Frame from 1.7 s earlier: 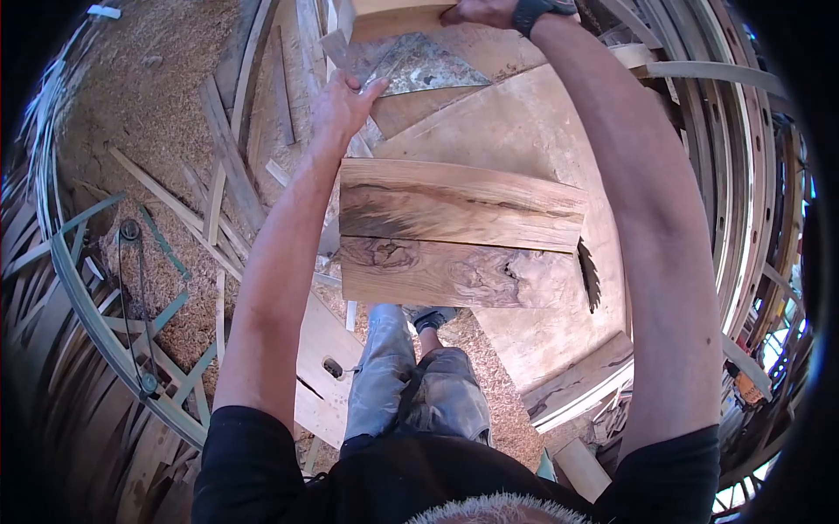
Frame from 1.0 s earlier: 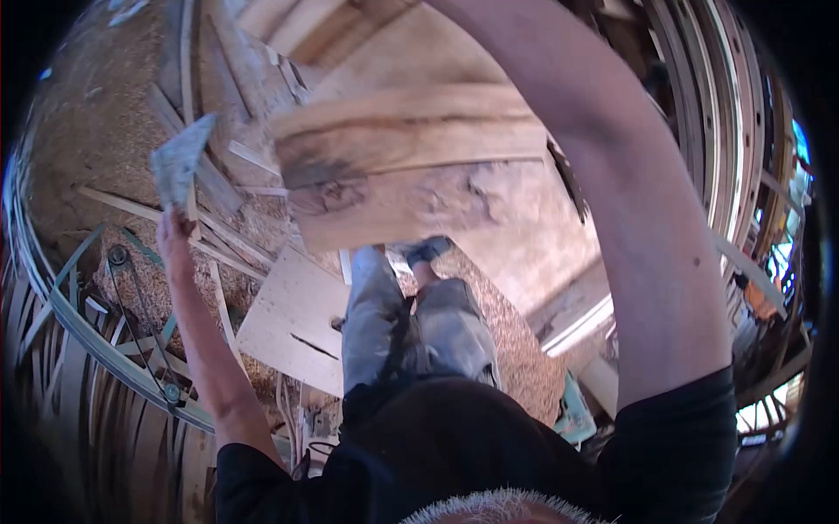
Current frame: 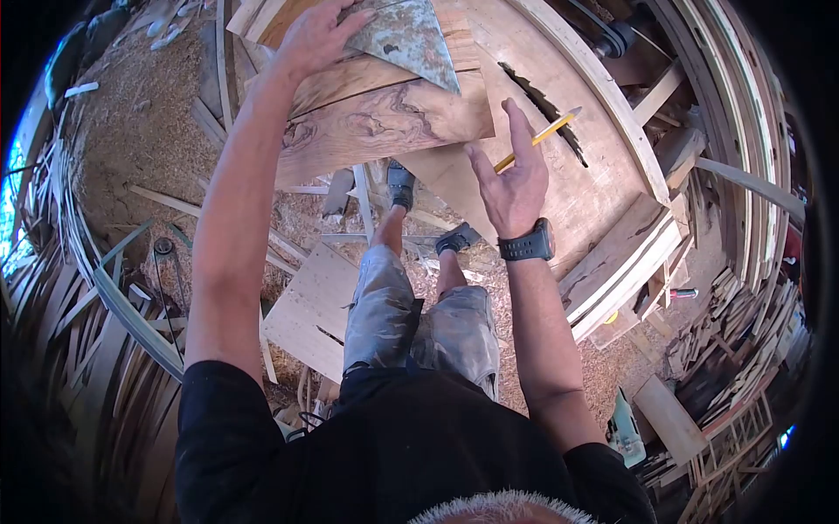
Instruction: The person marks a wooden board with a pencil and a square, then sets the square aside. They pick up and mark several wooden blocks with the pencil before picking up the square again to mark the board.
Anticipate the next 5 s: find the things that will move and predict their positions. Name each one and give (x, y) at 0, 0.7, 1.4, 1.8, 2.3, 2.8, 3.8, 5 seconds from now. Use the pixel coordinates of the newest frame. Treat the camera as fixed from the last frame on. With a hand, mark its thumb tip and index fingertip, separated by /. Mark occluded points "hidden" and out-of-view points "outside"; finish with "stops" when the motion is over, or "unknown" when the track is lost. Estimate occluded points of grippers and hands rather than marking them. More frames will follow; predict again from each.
triangular metal square: (409, 39) (332, 23) (444, 120) (448, 115) stops
yellow pencil: (537, 140) (553, 170) (499, 172) (496, 169) (492, 169) (490, 170) (571, 185) (507, 158)
left hand: (374, 14)/(371, 2) (362, 30)/(355, 9) (430, 175)/(434, 137) (435, 166)/(451, 95) (432, 163)/(453, 94) unknown
right hand: (470, 144)/(507, 99) (507, 150)/(516, 133) (468, 153)/(474, 144) (472, 144)/(474, 139) (465, 146)/(465, 140) (463, 145)/(465, 139) (599, 173)/(559, 149) (495, 144)/(496, 121)

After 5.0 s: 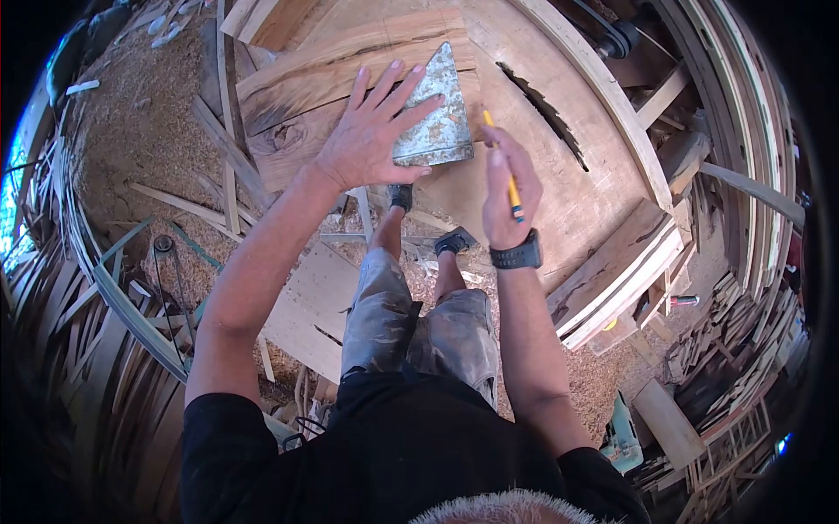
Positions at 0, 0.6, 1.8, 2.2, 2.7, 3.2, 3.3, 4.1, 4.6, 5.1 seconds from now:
triangular metal square: (438, 115) (437, 117) (439, 117) (401, 127) (378, 133) (380, 129) stops
yellow pencil: (502, 164) (517, 142) (520, 226) (461, 191) (442, 182) stops
left hand: (419, 164)/(444, 96) (416, 161)/(444, 96) (415, 161)/(441, 103) (374, 173)/(397, 119) (367, 178)/(370, 112) stops
right hand: (490, 149)/(491, 125) (511, 120)/(503, 104) (511, 207)/(501, 199) (436, 166)/(426, 162) (410, 156)/(409, 154) stops

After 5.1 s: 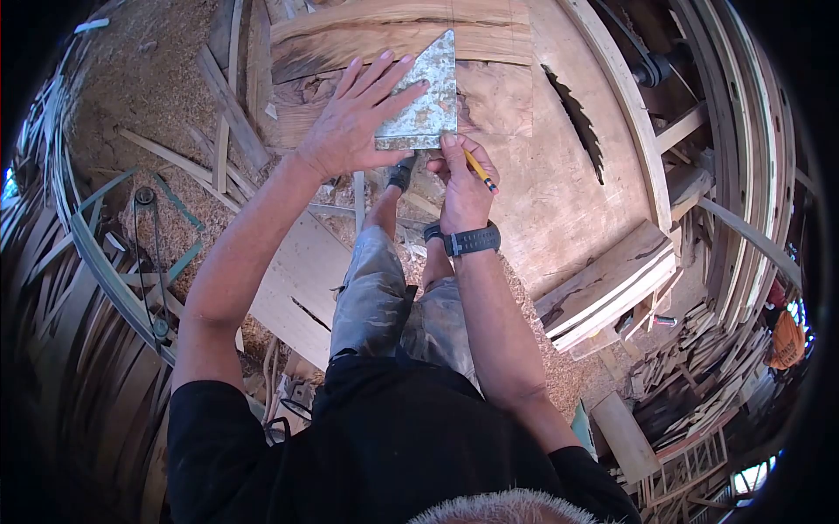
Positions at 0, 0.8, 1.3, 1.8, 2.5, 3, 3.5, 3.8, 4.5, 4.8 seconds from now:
triangular metal square: (426, 101) (426, 104) (421, 105) (423, 105) (412, 104) (411, 103) (411, 97) (428, 113) (566, 218) (574, 216)
yellow pencil: (473, 164) (500, 108) (494, 171) (481, 170) (473, 167) (467, 167) (468, 168) (485, 183) (585, 275) (591, 289)
right hand: (449, 135)/(446, 132) (496, 81)/(486, 74) (483, 150)/(477, 145) (451, 139)/(446, 135) (444, 141)/(441, 134) (438, 140)/(435, 135) (438, 140)/(436, 133) (458, 158)/(457, 148) (577, 243)/(574, 240) (600, 267)/(591, 257)

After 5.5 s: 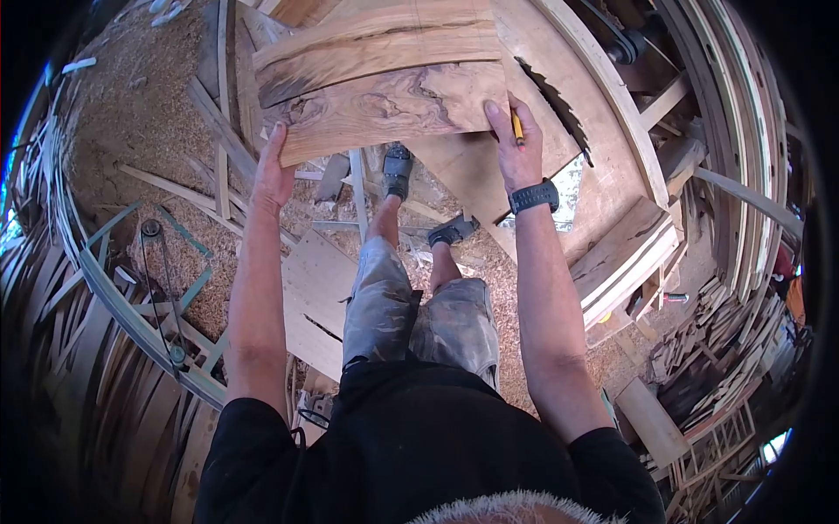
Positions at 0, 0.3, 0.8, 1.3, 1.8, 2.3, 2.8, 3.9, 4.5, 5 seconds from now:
yellow pencil: (515, 123) (516, 131) (515, 146) (515, 154) (516, 183) (517, 179) (517, 183) (524, 155) (518, 133) (516, 132)
knotty wooden block with dark holes: (389, 105) (389, 116) (389, 129) (392, 135) (396, 152) (397, 151) (400, 157) (396, 124) (387, 107) (385, 106)
left hand: (278, 121)/(297, 116) (282, 134)/(292, 128) (288, 154)/(286, 133) (289, 160)/(287, 133) (312, 203)/(277, 141) (313, 207)/(276, 145) (320, 213)/(275, 151) (315, 178)/(272, 120) (306, 165)/(269, 107) (302, 160)/(267, 105)
right hand: (488, 100)/(494, 86) (491, 113)/(498, 97) (491, 134)/(503, 114) (491, 143)/(502, 124) (492, 172)/(502, 150) (494, 170)/(503, 150) (493, 175)/(505, 149) (502, 136)/(508, 127) (493, 113)/(501, 105) (487, 114)/(498, 108)

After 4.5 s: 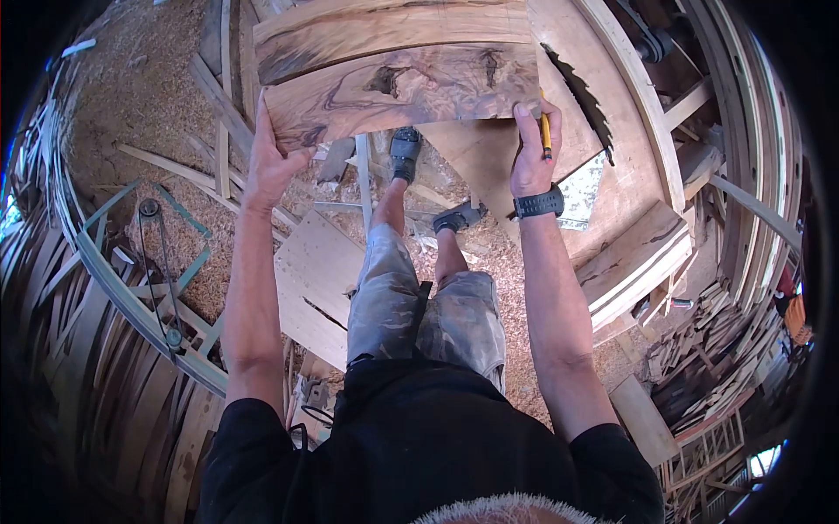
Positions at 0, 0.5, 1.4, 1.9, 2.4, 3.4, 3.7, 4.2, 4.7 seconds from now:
yellow pencil: (544, 126) (542, 124) (556, 95) (554, 101) (545, 92) (541, 140) (541, 145) (540, 122) (553, 133)
knotty wooden block with dark holes: (402, 88) (400, 86) (400, 85) (398, 85) (394, 86) (406, 122) (409, 137) (413, 126) (432, 149)
left hand: (311, 147)/(271, 84) (307, 142)/(269, 81) (323, 136)/(278, 82) (322, 127)/(277, 81) (312, 120)/(275, 83) (328, 176)/(275, 116) (333, 190)/(273, 130) (266, 138)/(292, 129) (295, 139)/(324, 141)
right hand: (519, 102)/(527, 94) (512, 102)/(523, 97) (534, 63)/(528, 47) (534, 66)/(526, 50) (521, 65)/(526, 47) (505, 154)/(531, 97) (501, 174)/(532, 95) (498, 158)/(529, 82) (549, 117)/(534, 125)

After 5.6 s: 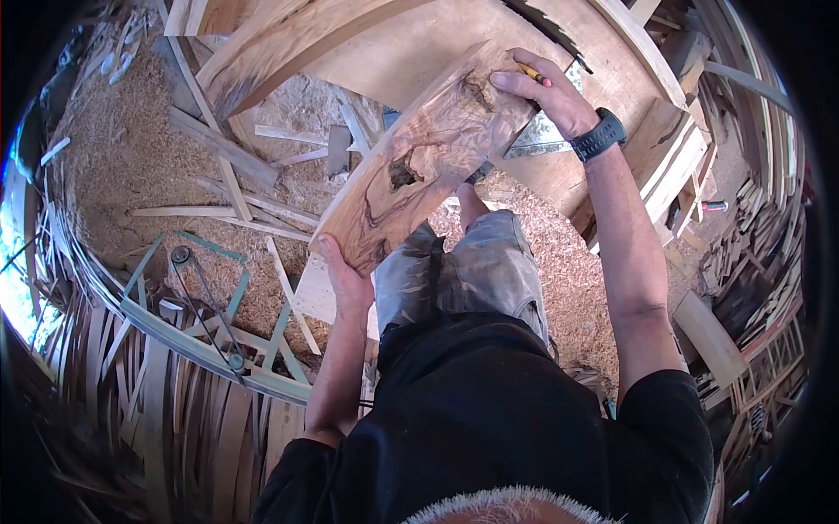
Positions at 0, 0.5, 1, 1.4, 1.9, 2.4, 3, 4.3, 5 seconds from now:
yellow pencil: (530, 72) hidden hidden hidden hidden hidden (504, 67) (491, 52) (491, 52)
knotty wooden block with dark holes: (422, 157) (401, 121) (393, 117) (388, 112) (403, 134) (401, 138) (360, 91) (344, 75) (339, 76)
left hand: (318, 232)/(340, 212) (293, 169)/(331, 169) (293, 156)/(332, 165) (297, 149)/(335, 161) (302, 172)/(337, 173) (301, 180)/(330, 175) (252, 142)/(276, 128) (266, 148)/(246, 122) (238, 125)/(252, 112)
right hand: (495, 75)/(494, 65) (457, 40)/(467, 50) (447, 7)/(470, 48) outside/(467, 36) (492, 46)/(486, 44) (495, 58)/(482, 46) (467, 32)/(460, 19) (452, 18)/(452, 6) (450, 17)/(451, 6)

